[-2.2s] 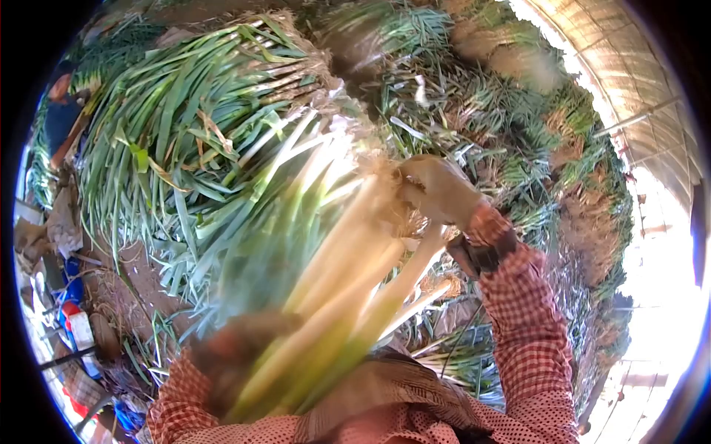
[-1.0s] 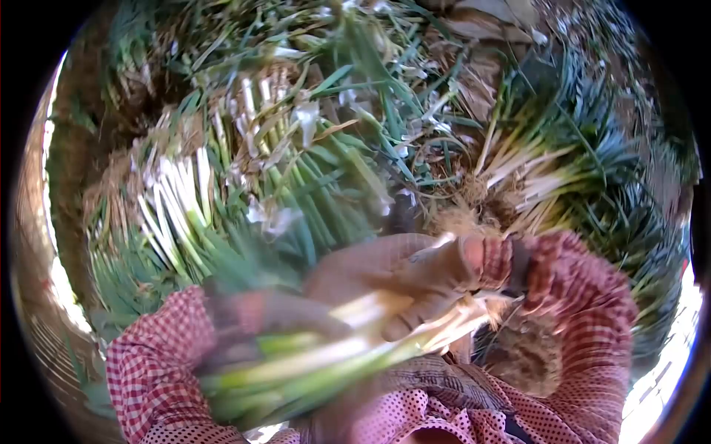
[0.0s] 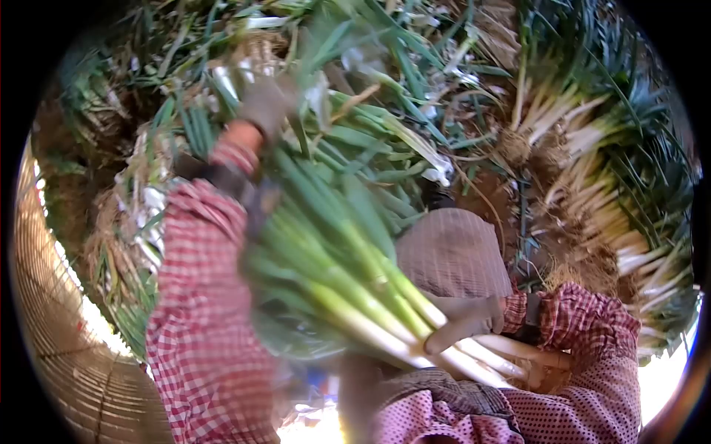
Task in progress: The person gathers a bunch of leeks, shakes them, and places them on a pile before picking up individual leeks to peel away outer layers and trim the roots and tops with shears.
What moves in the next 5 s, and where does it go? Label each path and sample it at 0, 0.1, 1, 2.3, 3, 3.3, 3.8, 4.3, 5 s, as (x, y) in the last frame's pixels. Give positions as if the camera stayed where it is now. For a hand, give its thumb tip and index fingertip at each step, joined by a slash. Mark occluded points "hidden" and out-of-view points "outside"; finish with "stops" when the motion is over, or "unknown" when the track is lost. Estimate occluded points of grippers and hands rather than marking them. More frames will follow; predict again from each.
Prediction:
bunch of leeks: (372, 300) (370, 288) (378, 272) (394, 222) (382, 232) (378, 230) (377, 231) (378, 227) (368, 225)
left hand: (279, 96)/(278, 94) (156, 56)/(161, 42) (283, 135)/(284, 129) (304, 301)/(288, 281) (314, 296)/(295, 264) (332, 291)/(323, 270) (253, 250)/(264, 250) (238, 211)/(250, 210) (183, 202)/(193, 199)
right hand: (428, 349)/(393, 297) (430, 339)/(401, 309) (446, 313)/(410, 292) (488, 301)/(464, 302) (470, 286)/(438, 303) (469, 288)/(440, 303) (467, 290)/(441, 304) (466, 291)/(453, 293) (466, 283)/(444, 293)

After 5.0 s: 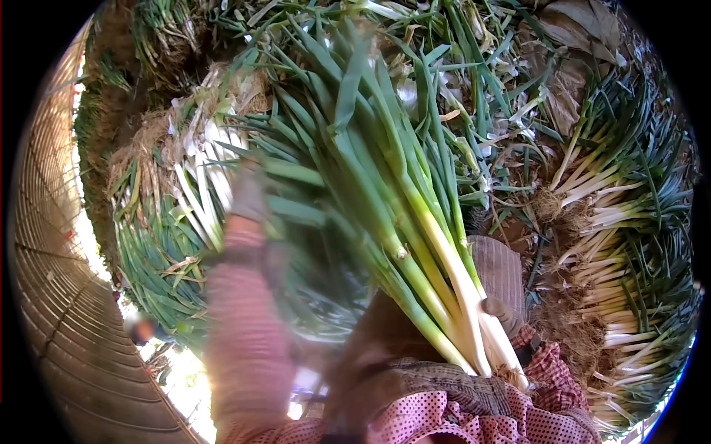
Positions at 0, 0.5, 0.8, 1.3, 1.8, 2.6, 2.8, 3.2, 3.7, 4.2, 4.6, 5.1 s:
bunch of leeks: (411, 233) (415, 243) (414, 244) (425, 241) (415, 249) (515, 270) (585, 243) (652, 232) (634, 229) hidden hidden hidden
left hand: (253, 155)/(261, 155) (351, 213)/(354, 196) (354, 233)/(360, 232) (227, 115)/(228, 108) (403, 303)/(415, 299) (521, 286)/(519, 275) (639, 235)/(619, 225) (655, 265)/(651, 254) (480, 231)/(469, 224) (362, 263)/(354, 254) (232, 207)/(220, 208) (239, 197)/(229, 201)
right hand: (483, 305)/(460, 309) (488, 300)/(457, 307) (488, 302)/(455, 308) (483, 314)/(468, 312) (467, 360)/(456, 286) (567, 370)/(553, 310) (622, 391)/(641, 318) (646, 287)/(650, 273) (552, 302)/(550, 294) (486, 210)/(488, 215) (255, 178)/(256, 180) (240, 165)/(254, 177)

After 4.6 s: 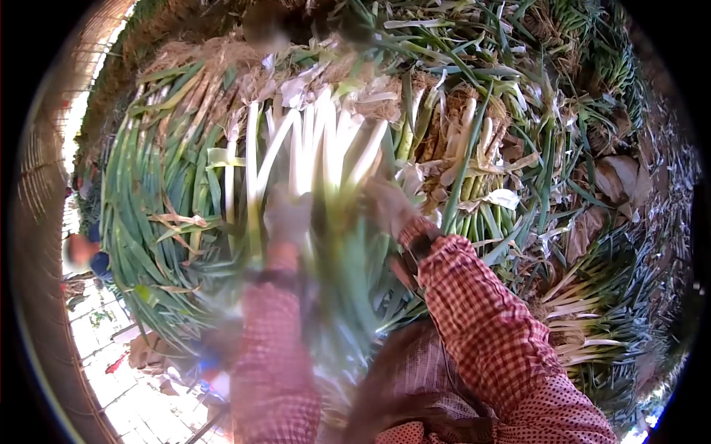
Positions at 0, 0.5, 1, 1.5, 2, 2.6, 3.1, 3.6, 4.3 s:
bunch of leeks with loose skins: (331, 194) (325, 186) (317, 198) (294, 199) (303, 202) (386, 230) (384, 236) (386, 225) (386, 229)
left hand: (308, 196)/(287, 187) (326, 191)/(306, 187) (302, 208)/(276, 188) (272, 204)/(260, 195) (283, 200)/(276, 196) (389, 228)/(372, 217) (361, 194)/(334, 153) (371, 109)/(359, 89) (353, 200)/(348, 198)
right hand: (365, 185)/(357, 186) (352, 160)/(347, 179) (321, 183)/(340, 189) (313, 174)/(314, 186) (330, 165)/(315, 184) (423, 220)/(400, 214) (408, 210)/(395, 212) stops

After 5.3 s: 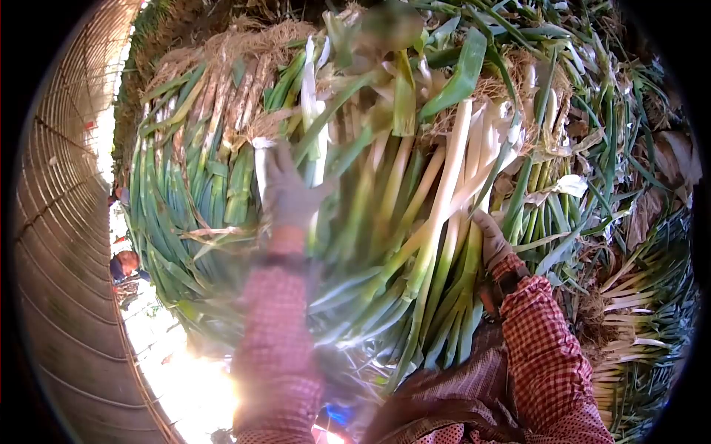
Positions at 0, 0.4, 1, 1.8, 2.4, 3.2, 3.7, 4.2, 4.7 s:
bunch of leeks with loose skins: (439, 239) (441, 247) (437, 246) (438, 248) (436, 257) (443, 243) (470, 256) (457, 250) (452, 251)
left hand: (323, 178)/(283, 150) (313, 205)/(297, 188) (270, 216)/(261, 208) (261, 189)/(245, 188) (184, 134)/(180, 125) (375, 186)/(351, 181) (452, 225)/(444, 216) (401, 205)/(405, 201) (387, 201)/(403, 171)
right hand: (474, 207)/(458, 208) (471, 205)/(456, 208) (476, 203)/(459, 209) (477, 201)/(460, 207) (473, 204)/(455, 212) (478, 202)/(459, 211) (514, 230)/(486, 221) (502, 225)/(485, 219) (501, 226)/(484, 220)

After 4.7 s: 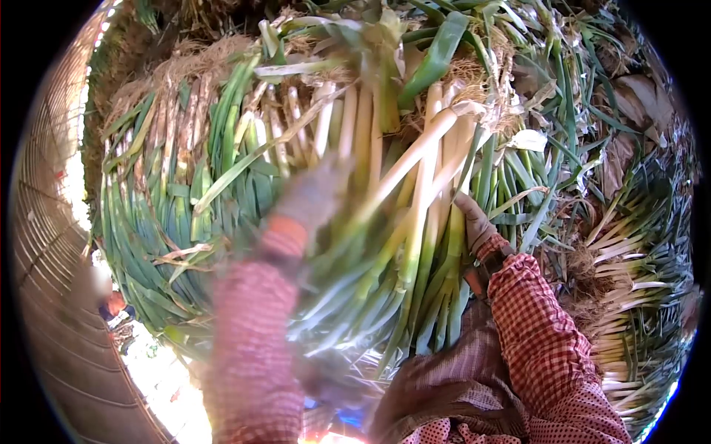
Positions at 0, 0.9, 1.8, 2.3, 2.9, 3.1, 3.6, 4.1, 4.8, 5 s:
bunch of leeks with loose skins: (411, 228) (408, 227) (407, 227) (404, 215) (405, 223) (403, 223) (390, 244) (354, 262) (519, 397) (522, 398)
left hand: (331, 189)/(342, 157) (348, 192)/(305, 164) (357, 190)/(347, 179) (362, 187)/(348, 187) (370, 198)/(381, 190) (359, 203)/(376, 195) (351, 251)/(383, 194) (346, 309)/(353, 229) (516, 385)/(512, 366) (536, 387)/(529, 357)
right hand: (456, 193)/(438, 191) (455, 193)/(439, 192) (456, 191)/(439, 190) (456, 190)/(441, 189) (462, 193)/(434, 196) (467, 192)/(437, 194) (446, 252)/(416, 231) (402, 267)/(378, 261) (580, 333)/(578, 292) (549, 321)/(550, 304)

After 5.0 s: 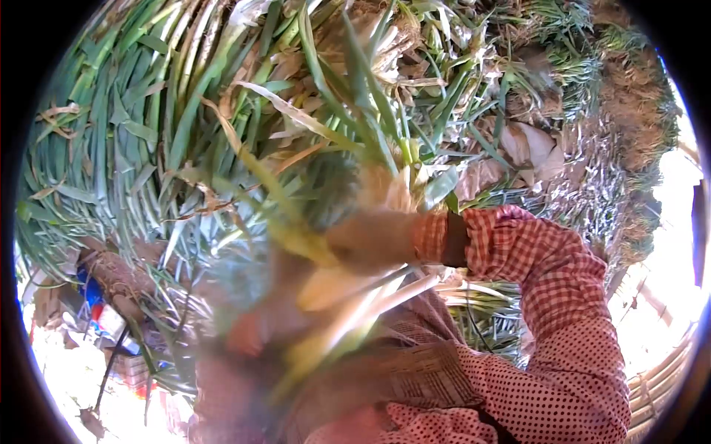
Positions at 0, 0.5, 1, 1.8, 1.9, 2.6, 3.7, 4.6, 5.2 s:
bunch of leeks with loose skins: (322, 327) (341, 315) (332, 298) (343, 308) (343, 308) (334, 311) (352, 302) (362, 304) (362, 298)
left hand: (336, 314)/(331, 286) (379, 310)/(370, 270) (360, 315)/(355, 270) (340, 338)/(350, 291) (339, 337)/(349, 290) (339, 333)/(342, 297) (348, 323)/(347, 294) (356, 322)/(353, 294) (353, 317)/(353, 288)
right hand: (353, 246)/(357, 231) (390, 167)/(387, 144) (500, 110)/(505, 108) (441, 176)/(442, 182) (438, 174)/(440, 179) (514, 35)/(520, 37) (462, 181)/(462, 171) (486, 114)/(490, 90) (443, 211)/(446, 193)

